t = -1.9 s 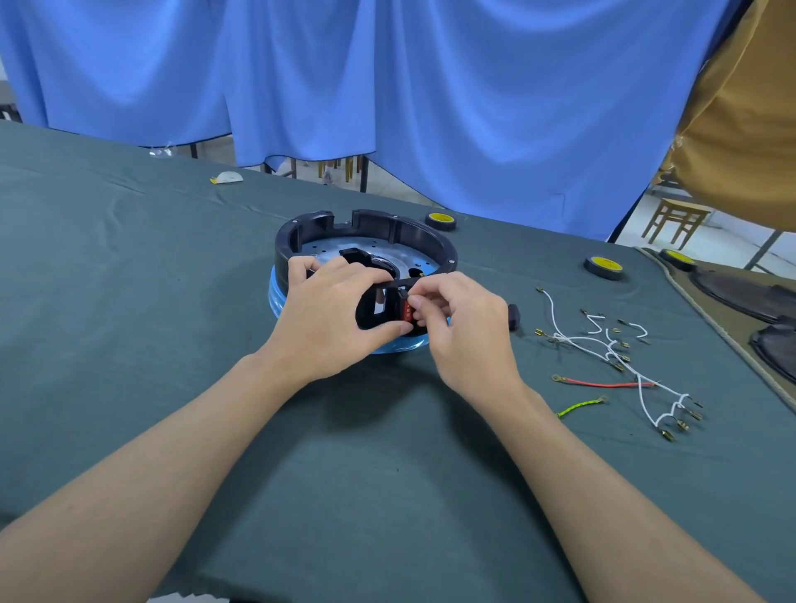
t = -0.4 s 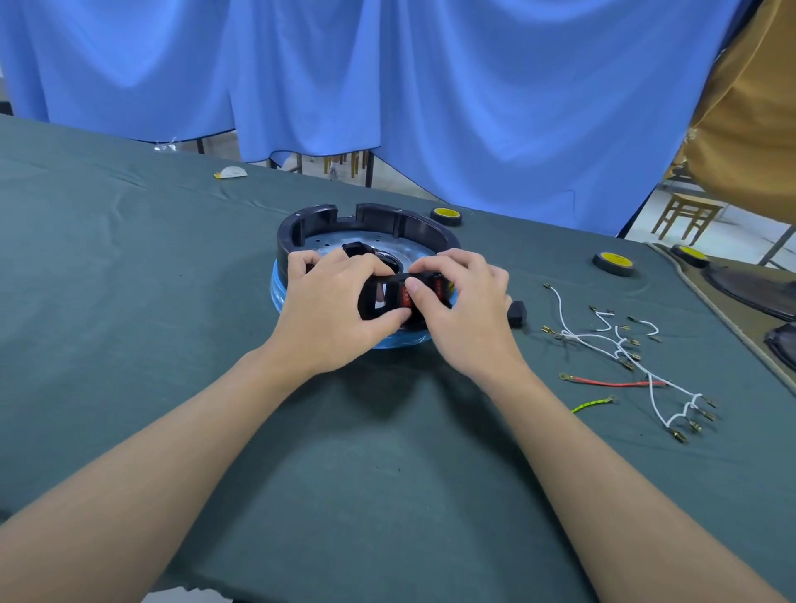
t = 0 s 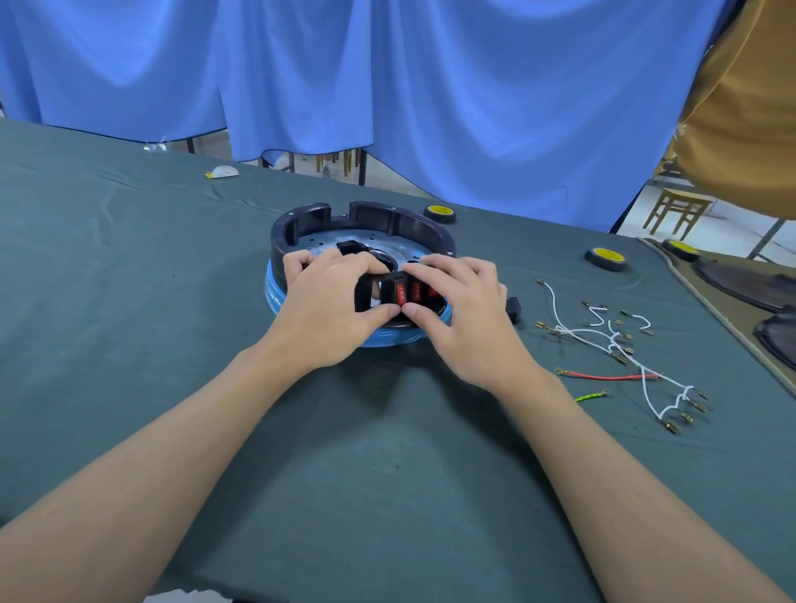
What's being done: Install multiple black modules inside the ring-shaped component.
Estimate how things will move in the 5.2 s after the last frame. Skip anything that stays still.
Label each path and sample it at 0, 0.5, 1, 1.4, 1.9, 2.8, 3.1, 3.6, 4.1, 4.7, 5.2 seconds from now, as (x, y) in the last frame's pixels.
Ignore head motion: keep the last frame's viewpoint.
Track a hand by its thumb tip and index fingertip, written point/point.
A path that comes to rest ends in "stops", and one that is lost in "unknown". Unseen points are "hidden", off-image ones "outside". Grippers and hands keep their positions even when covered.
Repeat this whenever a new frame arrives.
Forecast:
black switch module with red rocker: hidden hidden hidden (509, 378) (480, 356) (411, 293) (407, 295) (402, 302) (398, 310) (396, 304) (393, 303)
left hand: (402, 295)/(389, 267) (391, 286)/(392, 269) (396, 272)/(391, 276) (368, 281)/(365, 271) (390, 284)/(384, 278) (392, 284)/(383, 275) (391, 283)/(386, 273) (393, 281)/(382, 280) (400, 288)/(377, 289) (400, 318)/(372, 288) (385, 306)/(371, 294)
right hand: (405, 302)/(403, 261) (402, 286)/(399, 267) (414, 269)/(409, 257) (467, 356)/(498, 358) (471, 356)/(458, 340) (405, 293)/(410, 278) (400, 297)/(407, 286) (407, 298)/(400, 292) (403, 291)/(403, 270) (401, 295)/(397, 274) (395, 307)/(397, 275)

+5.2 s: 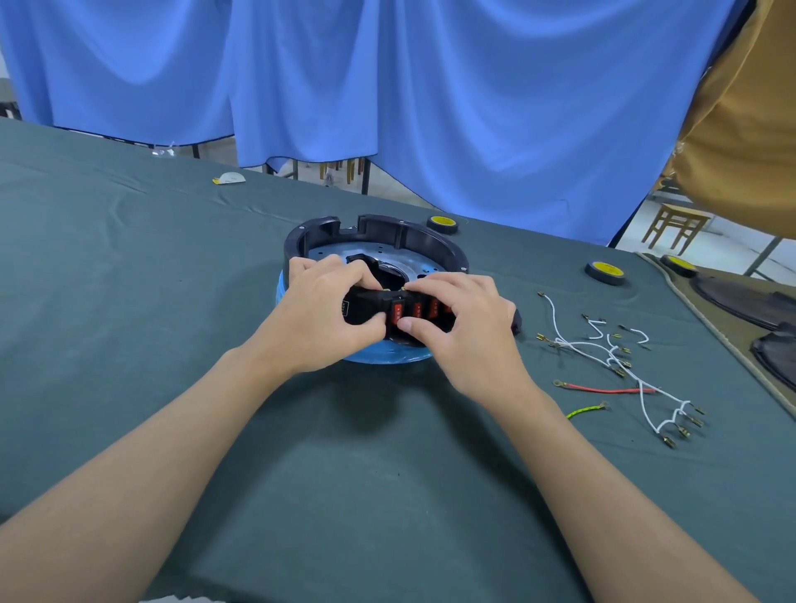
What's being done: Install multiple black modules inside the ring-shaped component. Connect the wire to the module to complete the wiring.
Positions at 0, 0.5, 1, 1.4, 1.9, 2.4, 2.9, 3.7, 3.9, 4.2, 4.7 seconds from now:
black and blue ring-shaped housing: (374, 288) (378, 295) (372, 290) (373, 291) (367, 290) (358, 289) (352, 290) (352, 293) stops
black switch module with red rocker: (397, 312) (357, 318) hidden hidden hidden hidden hidden hidden hidden hidden hidden
black power socket module: (516, 322) (505, 321) (504, 319) (499, 309) (492, 303) (495, 293) (487, 294) (476, 289) (474, 274) (465, 270) (450, 270)
left hand: (390, 314)/(375, 302) (369, 273)/(337, 300) (446, 316)/(420, 300) (396, 310)/(396, 304) (404, 270)/(382, 303) (463, 302)/(434, 261) (369, 245)/(345, 291) (416, 281)/(397, 302) (417, 281)/(397, 304) (418, 282)/(398, 305) (423, 284)/(404, 306)
right hand: (398, 316)/(401, 285) (496, 321)/(501, 311) (497, 322)/(496, 306) (483, 308)/(490, 296) (480, 301)/(486, 290) (479, 294)/(489, 277) (466, 309)/(479, 282) (450, 290)/(461, 276) (476, 271)/(477, 262) (459, 272)/(464, 258) (434, 273)/(445, 259)

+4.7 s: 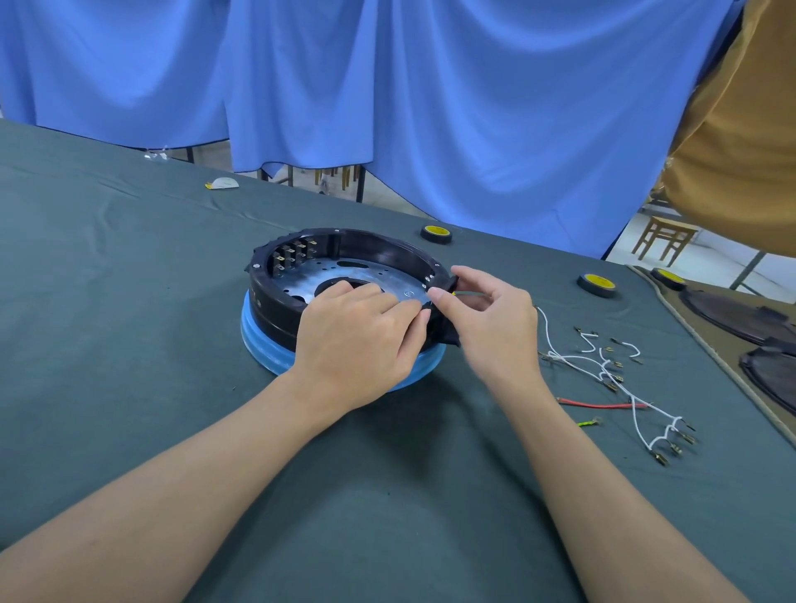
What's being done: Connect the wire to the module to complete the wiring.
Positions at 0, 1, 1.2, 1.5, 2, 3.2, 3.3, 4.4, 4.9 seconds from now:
black power socket module: (443, 285) (431, 291) (430, 293) (429, 296) (429, 296) (426, 301) (426, 300) (426, 301) (434, 301)
right hand: (427, 285)/(438, 272) (426, 285)/(430, 272) (428, 283)/(431, 274) (431, 285)/(431, 279) (434, 284)/(443, 269) (425, 300)/(430, 295) (428, 295)/(427, 293) (431, 290)/(438, 291) (469, 305)/(461, 309)

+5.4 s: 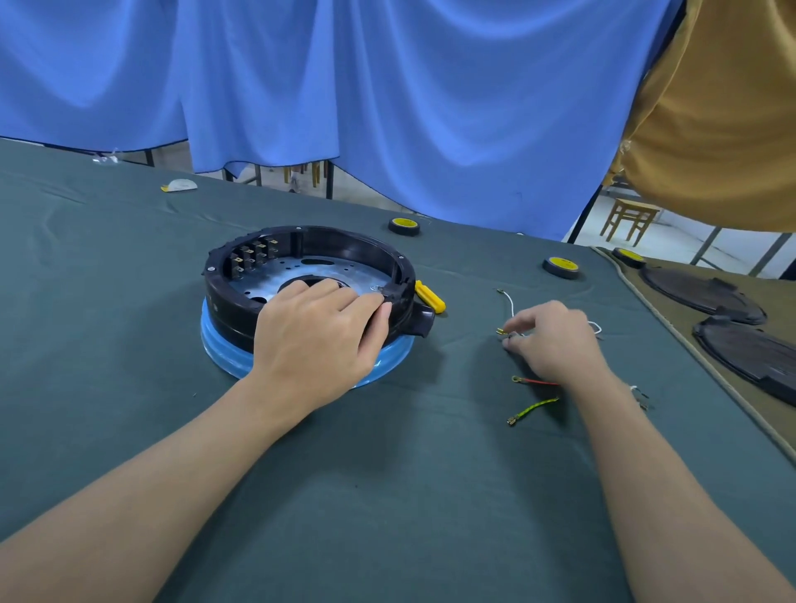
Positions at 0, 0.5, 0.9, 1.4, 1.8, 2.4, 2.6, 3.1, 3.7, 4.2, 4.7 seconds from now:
short white branched wire: (506, 333) (475, 295) (496, 297) (479, 287) (438, 276) (362, 271) (389, 294) (536, 298) (463, 331) (457, 350) (451, 369)
long white branched wire harness: (636, 393) (636, 393) (636, 393) (636, 393) (636, 393) (636, 393) (636, 393) (636, 393) (636, 393) (501, 368) (460, 328)
left hand: (376, 293)/(364, 309) (377, 293)/(365, 310) (378, 292)/(365, 309) (376, 293)/(366, 311) (379, 280)/(372, 291) (344, 243)/(348, 264) (374, 268)/(361, 288) (372, 287)/(354, 312) (371, 288)/(354, 314) (370, 291)/(358, 301) (440, 334)/(408, 332)
right hand: (508, 340)/(499, 329) (476, 298)/(470, 300) (522, 255)/(511, 251) (511, 270)/(527, 267) (478, 268)/(498, 269) (468, 247)/(436, 259) (429, 285)/(418, 278) (548, 289)/(545, 289) (460, 326)/(472, 336) (450, 335)/(468, 345) (460, 269)/(478, 299)

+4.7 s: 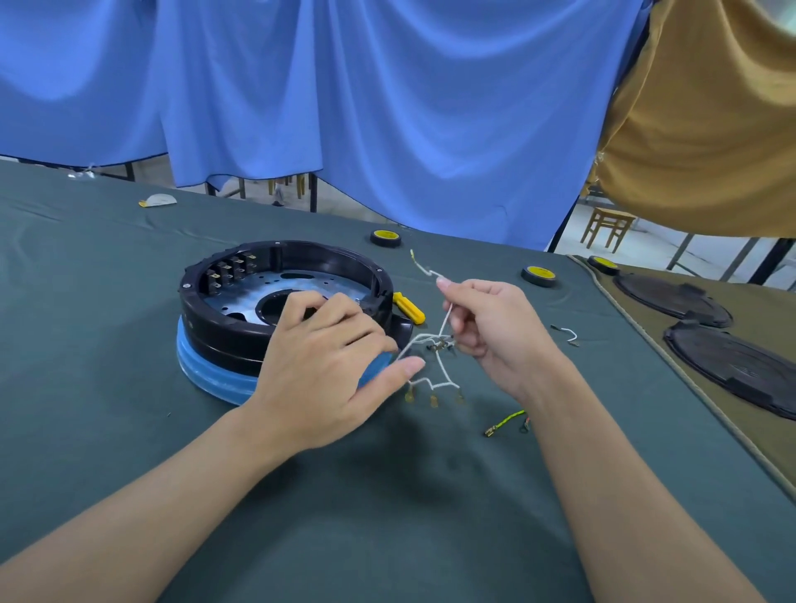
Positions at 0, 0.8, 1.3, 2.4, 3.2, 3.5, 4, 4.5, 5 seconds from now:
black and blue ring-shaped housing: (287, 323) (287, 323) (287, 323) (299, 351) (311, 370) stops
long white branched wire harness: (439, 338) (388, 293) (356, 281) (302, 339) (293, 350) (291, 341) (290, 344) (291, 335) (288, 334)
left hand: (414, 347)/(385, 344) (361, 296)/(360, 253) (359, 260)/(350, 222) (218, 262)/(222, 246) (235, 275)/(251, 251) (235, 273)/(254, 251) stops
right hand: (435, 281)/(452, 311) (446, 264)/(452, 300) (357, 244)/(345, 260) (292, 302)/(285, 309) (276, 313)/(262, 319) (278, 310)/(263, 308) stops

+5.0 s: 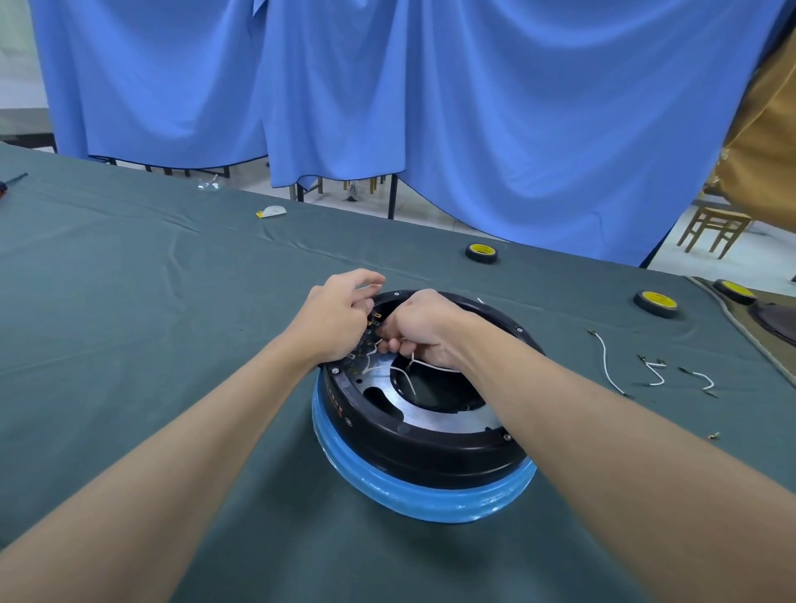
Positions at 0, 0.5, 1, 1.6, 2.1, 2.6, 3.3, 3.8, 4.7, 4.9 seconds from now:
long white branched wire harness: (412, 364) (414, 364) (414, 372) (415, 368) (416, 369) (414, 370) (407, 372) (408, 382) (416, 373) (416, 375)
right hand: (397, 335)/(382, 333) (393, 327)/(384, 330) (376, 338)/(371, 331) (394, 336)/(383, 334) (380, 345)/(382, 334) (379, 334)/(384, 321) (385, 324)/(384, 319) (367, 352)/(366, 339) (377, 345)/(377, 335) (379, 342)/(377, 335)

